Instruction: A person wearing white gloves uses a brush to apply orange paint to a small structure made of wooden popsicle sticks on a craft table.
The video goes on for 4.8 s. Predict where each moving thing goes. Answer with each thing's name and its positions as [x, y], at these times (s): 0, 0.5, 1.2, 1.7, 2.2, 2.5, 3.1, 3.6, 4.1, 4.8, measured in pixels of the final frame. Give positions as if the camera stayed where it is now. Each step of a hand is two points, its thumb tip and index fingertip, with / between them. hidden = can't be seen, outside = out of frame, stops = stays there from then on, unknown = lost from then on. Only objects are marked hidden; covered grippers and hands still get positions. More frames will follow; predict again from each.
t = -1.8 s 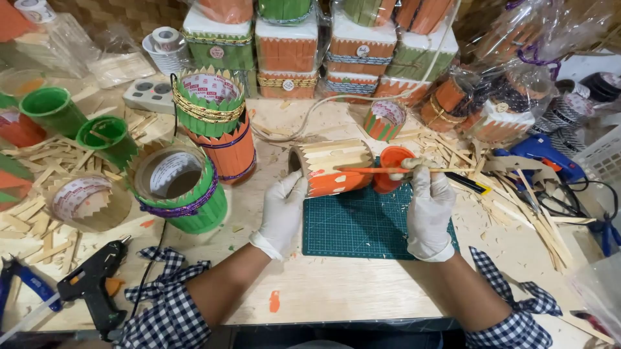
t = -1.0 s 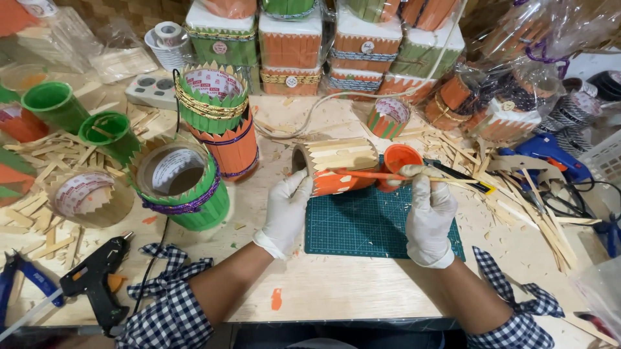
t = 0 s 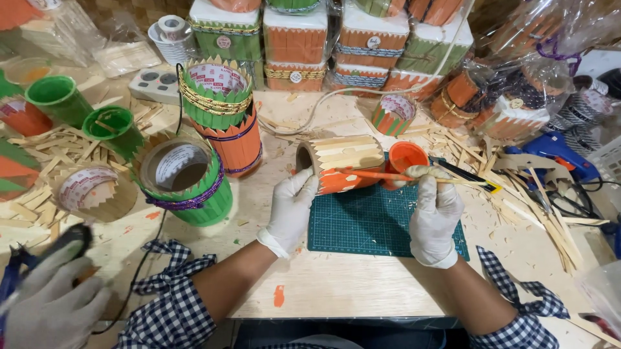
right hand: [427, 173]/[412, 175] [411, 173]/[397, 175] [411, 176]/[398, 179] [416, 178]/[402, 182] [406, 177]/[393, 181] [415, 178]/[401, 182] [407, 179]/[396, 182] [411, 179]/[398, 182] stops

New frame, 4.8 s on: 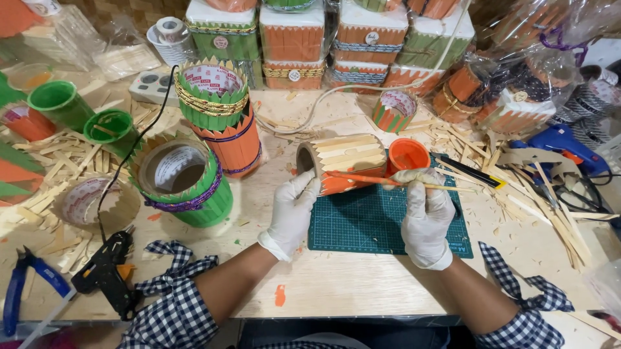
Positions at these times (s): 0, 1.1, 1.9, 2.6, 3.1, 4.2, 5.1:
paintbrush: [399, 182] [405, 186] [409, 182] [410, 178] [410, 179] [421, 182] [424, 182]
right hand: [413, 179]/[399, 181] [422, 182]/[404, 187] [424, 177]/[407, 180] [424, 173]/[410, 177] [421, 174]/[408, 178] [436, 181]/[422, 181] [440, 183]/[421, 183]

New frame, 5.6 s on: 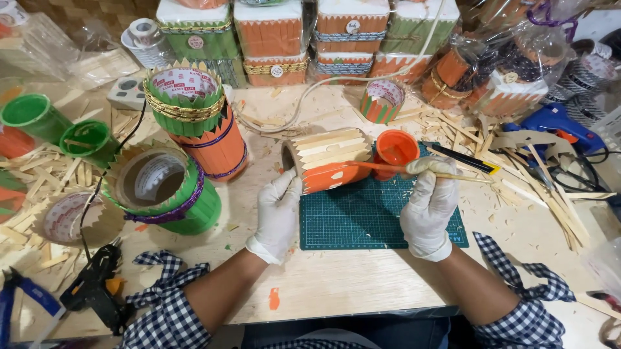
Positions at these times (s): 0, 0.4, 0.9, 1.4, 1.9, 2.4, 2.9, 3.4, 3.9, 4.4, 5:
paintbrush: [415, 172] [415, 171] [504, 140] [437, 141] [474, 130] [474, 133] [409, 160] [420, 162] [419, 163] [397, 171] [406, 168]
left hand: [309, 172]/[307, 158] [303, 170]/[302, 158] [297, 180]/[297, 163] [291, 179]/[295, 174] [292, 175]/[300, 176] [285, 170]/[290, 171] [288, 174]/[292, 170] [284, 171]/[288, 170] stops
right hand: [429, 172]/[411, 171] [423, 170]/[408, 172] [515, 135]/[503, 133] [440, 129]/[433, 134] [485, 115]/[466, 122] [494, 124]/[472, 126] [426, 147]/[408, 153] [438, 154]/[422, 156] [433, 154]/[418, 159] [402, 163]/[388, 171] [424, 160]/[409, 168]

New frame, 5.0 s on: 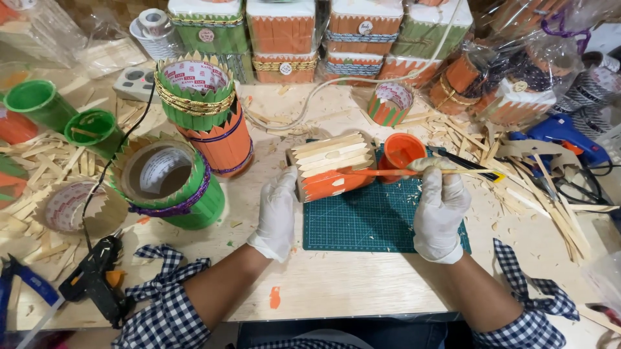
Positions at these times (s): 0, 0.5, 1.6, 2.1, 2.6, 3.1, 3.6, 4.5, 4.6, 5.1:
paintbrush: [414, 172] [420, 169] [428, 170] [425, 171] [430, 172] [443, 172] [448, 172] [454, 173] [457, 176] [450, 182]
right hand: [433, 164]/[418, 172] [433, 161]/[419, 169] [441, 163]/[426, 167] [441, 162]/[427, 169] [445, 163]/[428, 171] [460, 164]/[442, 170] [462, 166]/[444, 169] [467, 166]/[447, 168] [472, 172]/[451, 171] [463, 176]/[441, 177]

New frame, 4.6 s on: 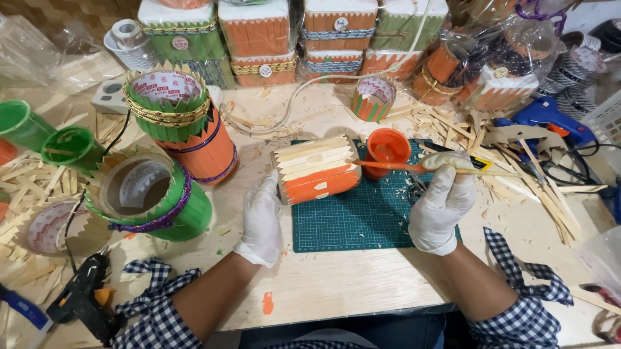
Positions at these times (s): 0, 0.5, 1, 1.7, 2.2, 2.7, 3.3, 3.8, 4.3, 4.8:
paintbrush: [436, 169] [428, 176] [433, 178] [430, 170] [436, 174] [434, 177] [435, 173] [433, 179] [435, 179] [439, 183]
left hand: [268, 171]/[275, 171] [270, 173]/[272, 168] [270, 172]/[271, 168] [273, 171]/[269, 169] [270, 170]/[269, 170] [269, 169]/[271, 171] [273, 171]/[270, 169] [273, 165]/[266, 168] [274, 158]/[276, 160] [274, 164]/[271, 164]
right hand: [450, 164]/[430, 164] [440, 169]/[420, 171] [446, 176]/[424, 175] [440, 164]/[421, 167] [445, 168]/[424, 170] [448, 169]/[426, 171] [444, 166]/[422, 169] [447, 176]/[424, 174] [441, 176]/[421, 176] [447, 183]/[425, 179]

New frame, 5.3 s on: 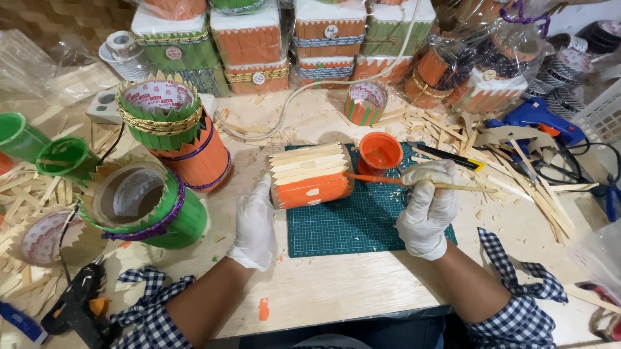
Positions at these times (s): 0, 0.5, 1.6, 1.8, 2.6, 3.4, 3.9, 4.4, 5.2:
paintbrush: [422, 183] [425, 181] [421, 177] [420, 177] [429, 174] [429, 181] [430, 182] [428, 185] [416, 167]
right hand: [427, 182]/[409, 182] [427, 177]/[409, 177] [437, 171]/[415, 174] [436, 171]/[416, 173] [439, 166]/[417, 171] [442, 179]/[416, 179] [439, 182]/[414, 179] [435, 187]/[413, 183] [446, 163]/[421, 161]

